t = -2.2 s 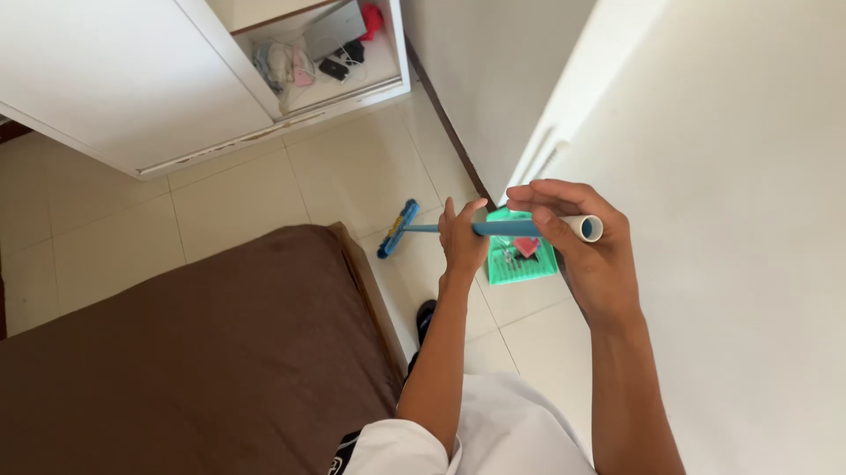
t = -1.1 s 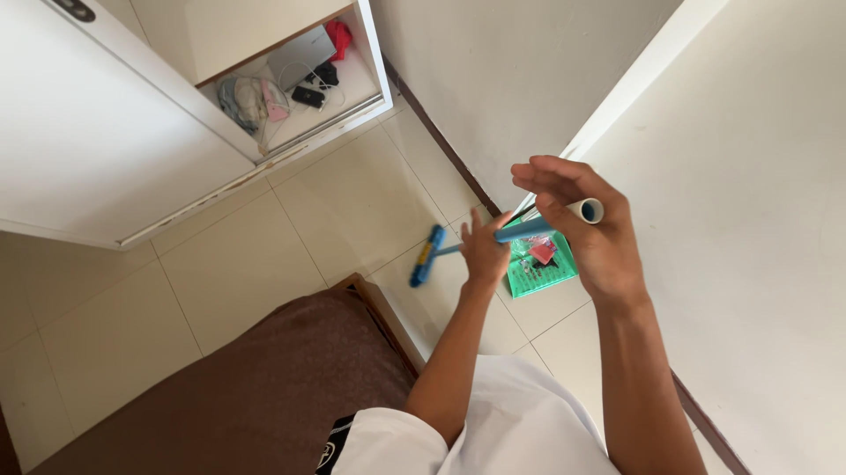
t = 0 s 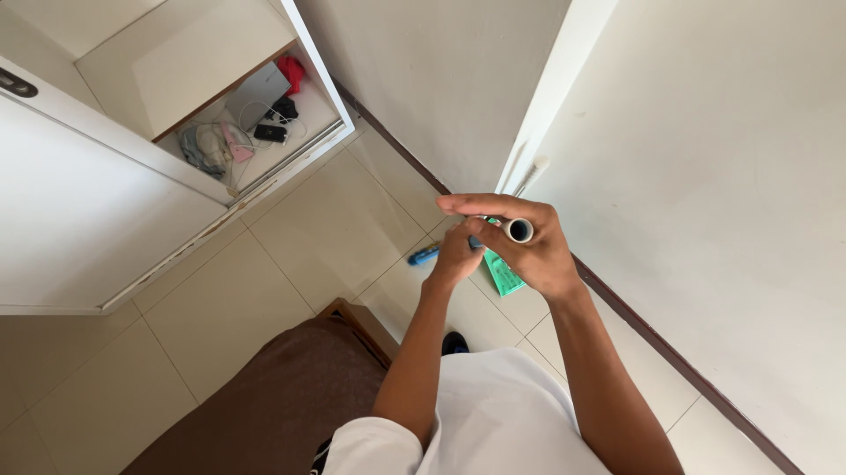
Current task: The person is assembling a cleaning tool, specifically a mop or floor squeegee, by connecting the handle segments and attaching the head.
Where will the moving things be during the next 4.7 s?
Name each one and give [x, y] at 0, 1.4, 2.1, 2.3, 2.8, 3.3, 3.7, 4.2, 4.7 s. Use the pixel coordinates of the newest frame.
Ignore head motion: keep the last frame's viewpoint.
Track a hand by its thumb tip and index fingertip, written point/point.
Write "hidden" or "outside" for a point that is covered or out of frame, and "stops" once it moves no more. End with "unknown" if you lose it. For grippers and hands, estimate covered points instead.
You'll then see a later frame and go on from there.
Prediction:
blue long-handled floor brush: [475, 241] [482, 254] [539, 303] [561, 342] [599, 382] [526, 371] [602, 379] [622, 393] [670, 417]
left hand: [488, 241]/[490, 225] [494, 246]/[483, 232] [526, 279]/[517, 275] [545, 309]/[537, 309] [565, 345]/[551, 320] [501, 337]/[498, 330] [572, 352]/[559, 329] [587, 364]/[580, 350] [645, 390]/[630, 385]
right hand: [475, 226]/[458, 210] [490, 244]/[467, 233] [575, 318]/[560, 316] [613, 357]/[595, 357] [696, 440]/[679, 424] [597, 436]/[572, 402] [693, 414]/[676, 372] [755, 453]/[737, 389] [804, 474]/[796, 457]

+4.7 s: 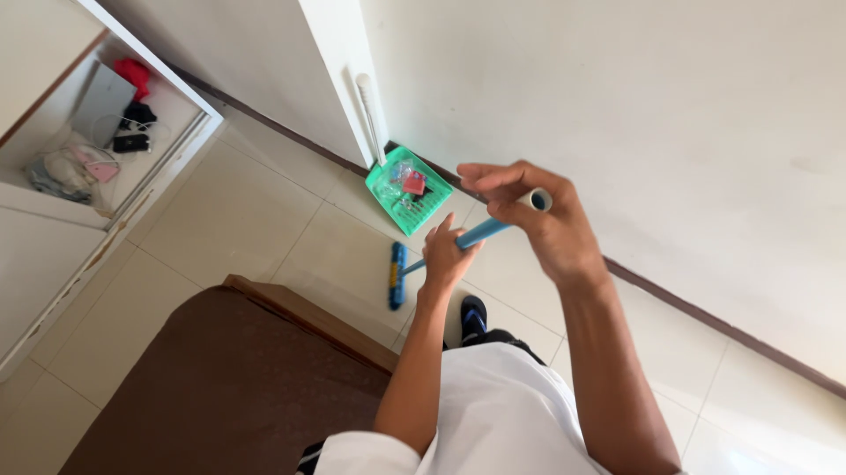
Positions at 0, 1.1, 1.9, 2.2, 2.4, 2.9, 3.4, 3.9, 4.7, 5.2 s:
blue long-handled floor brush: [468, 239] [558, 206] [581, 188] [624, 167] [641, 163] [585, 155] [495, 126] [497, 144] [618, 220] [793, 350]
left hand: [482, 243]/[472, 244] [531, 220]/[530, 196] [542, 198]/[533, 174] [580, 183]/[582, 158] [603, 185]/[603, 157] [580, 179]/[570, 173] [495, 154]/[503, 118] [493, 175]/[505, 150] [603, 245]/[608, 231] [763, 359]/[744, 350]
right hand: [498, 209]/[480, 193] [637, 172]/[606, 131] [654, 157]/[628, 123] [716, 93]/[713, 48] [715, 86]/[710, 54] [603, 76]/[596, 55] [515, 59]/[504, 38] [508, 64]/[502, 49] [698, 177]/[713, 130] outside

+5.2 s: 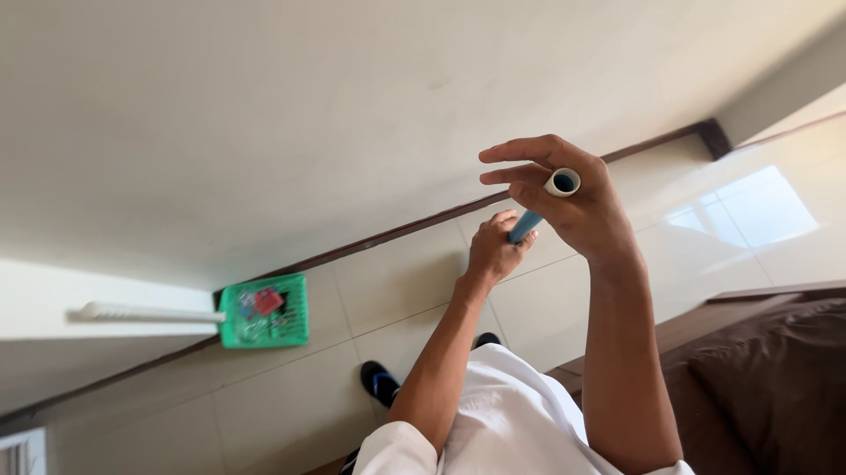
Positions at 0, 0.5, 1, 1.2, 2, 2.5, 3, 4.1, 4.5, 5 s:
blue long-handled floor brush: [518, 232] [547, 216] [498, 221] [524, 212] [455, 180] [386, 200] [394, 208] [481, 182] [501, 184] [514, 176]
left hand: [536, 232]/[526, 233] [537, 226]/[547, 217] [481, 228]/[487, 217] [508, 217]/[517, 212] [455, 194]/[458, 165] [398, 210]/[399, 189] [402, 221]/[393, 196] [464, 187]/[453, 173] [484, 190]/[483, 182] [503, 174]/[495, 171]
right hand: [521, 188]/[504, 158] [557, 169]/[550, 156] [542, 177]/[538, 166] [582, 166]/[572, 138] [469, 141]/[437, 112] [397, 151]/[350, 95] [400, 166]/[370, 146] [510, 130]/[497, 119] [530, 128]/[511, 119] [535, 158]/[512, 146]

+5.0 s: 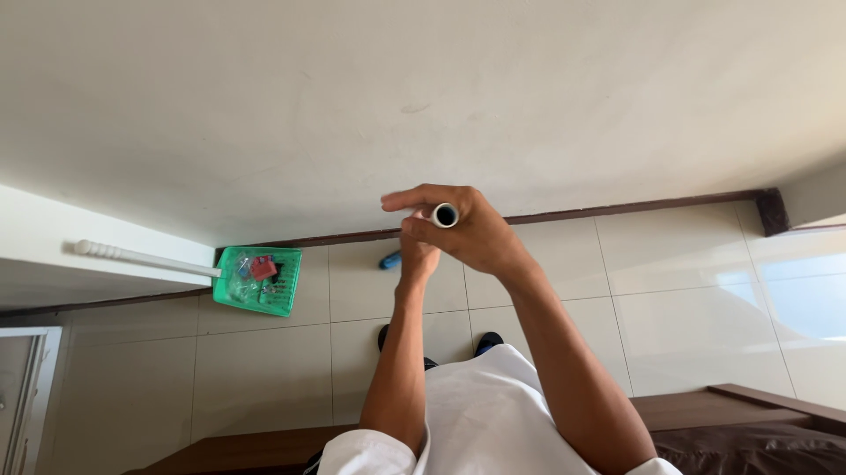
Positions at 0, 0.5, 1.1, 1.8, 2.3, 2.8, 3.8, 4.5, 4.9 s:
blue long-handled floor brush: [430, 227] [450, 221] [488, 216] [539, 218] [539, 232] [514, 236] [583, 217] [518, 224] [562, 217]
left hand: [445, 215]/[443, 209] [461, 221]/[455, 227] [496, 216]/[490, 227] [533, 224]/[534, 219] [540, 228]/[533, 201] [515, 239]/[519, 232] [591, 218]/[580, 214] [502, 235]/[509, 200] [555, 222]/[552, 216]
right hand: [407, 225]/[387, 208] [438, 227]/[406, 213] [488, 217]/[455, 203] [559, 226]/[519, 186] [565, 219]/[532, 183] [525, 243]/[490, 215] [576, 206]/[555, 176] [548, 180]/[538, 146] [574, 169]/[556, 132]

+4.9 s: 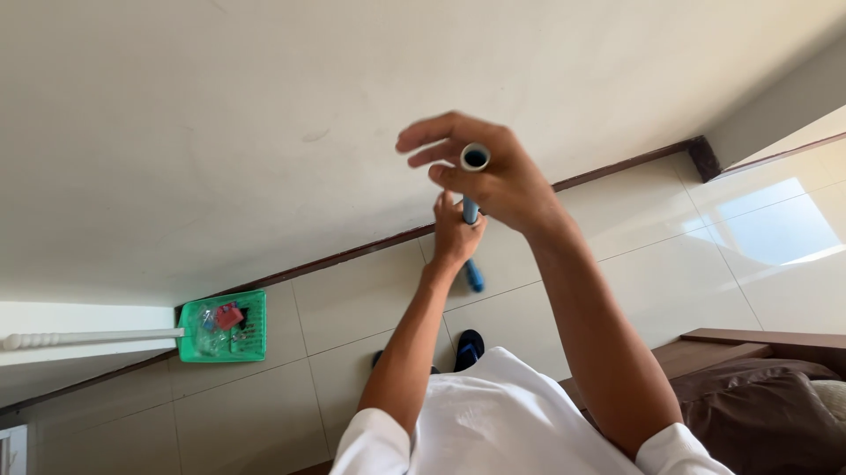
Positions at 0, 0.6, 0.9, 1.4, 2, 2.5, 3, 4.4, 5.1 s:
blue long-handled floor brush: [471, 215] [389, 253] [362, 265] [432, 271] [410, 265] [544, 226] [677, 186] [630, 188] [488, 229]
left hand: [481, 216]/[478, 211] [407, 255]/[402, 222] [384, 264]/[381, 236] [459, 265]/[464, 258] [428, 265]/[439, 250] [536, 229]/[536, 223] [655, 191]/[642, 187] [605, 199]/[599, 190] [478, 236]/[484, 217]
right hand: [439, 174]/[411, 143] [349, 223]/[324, 211] [325, 235]/[306, 220] [381, 257]/[367, 228] [392, 230]/[378, 196] [590, 173]/[586, 134] [715, 148]/[696, 111] [670, 135]/[651, 103] [518, 176]/[504, 161]

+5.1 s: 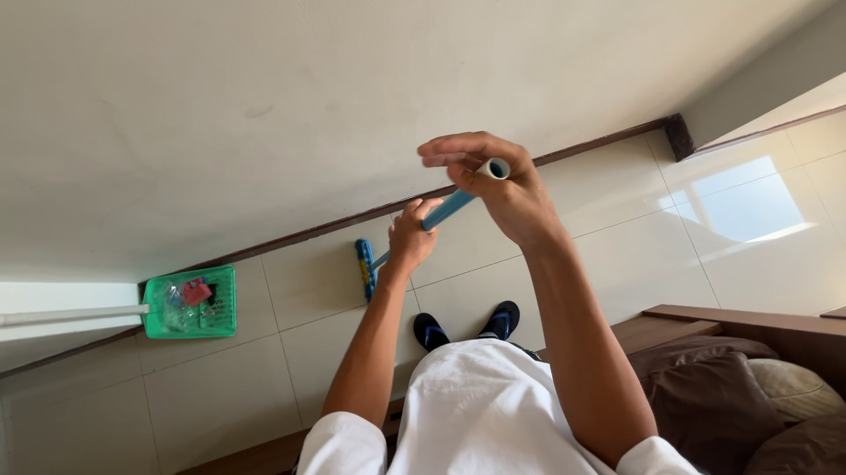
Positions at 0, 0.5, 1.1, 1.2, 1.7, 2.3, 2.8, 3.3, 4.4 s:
blue long-handled floor brush: [434, 219] [480, 211] [442, 224] [466, 214] [701, 155] [827, 161] [699, 170] [818, 173] outside
left hand: [433, 222]/[439, 203] [487, 211]/[491, 187] [437, 229]/[436, 203] [453, 222]/[451, 187] [643, 166]/[645, 107] [766, 175]/[770, 119] [634, 183]/[636, 132] [736, 184]/[762, 137] outside
right hand: [451, 170]/[434, 155] [473, 158]/[454, 138] [455, 185]/[441, 181] [499, 163]/[484, 149] [842, 72]/[837, 26] outside [831, 115]/[831, 77] outside outside

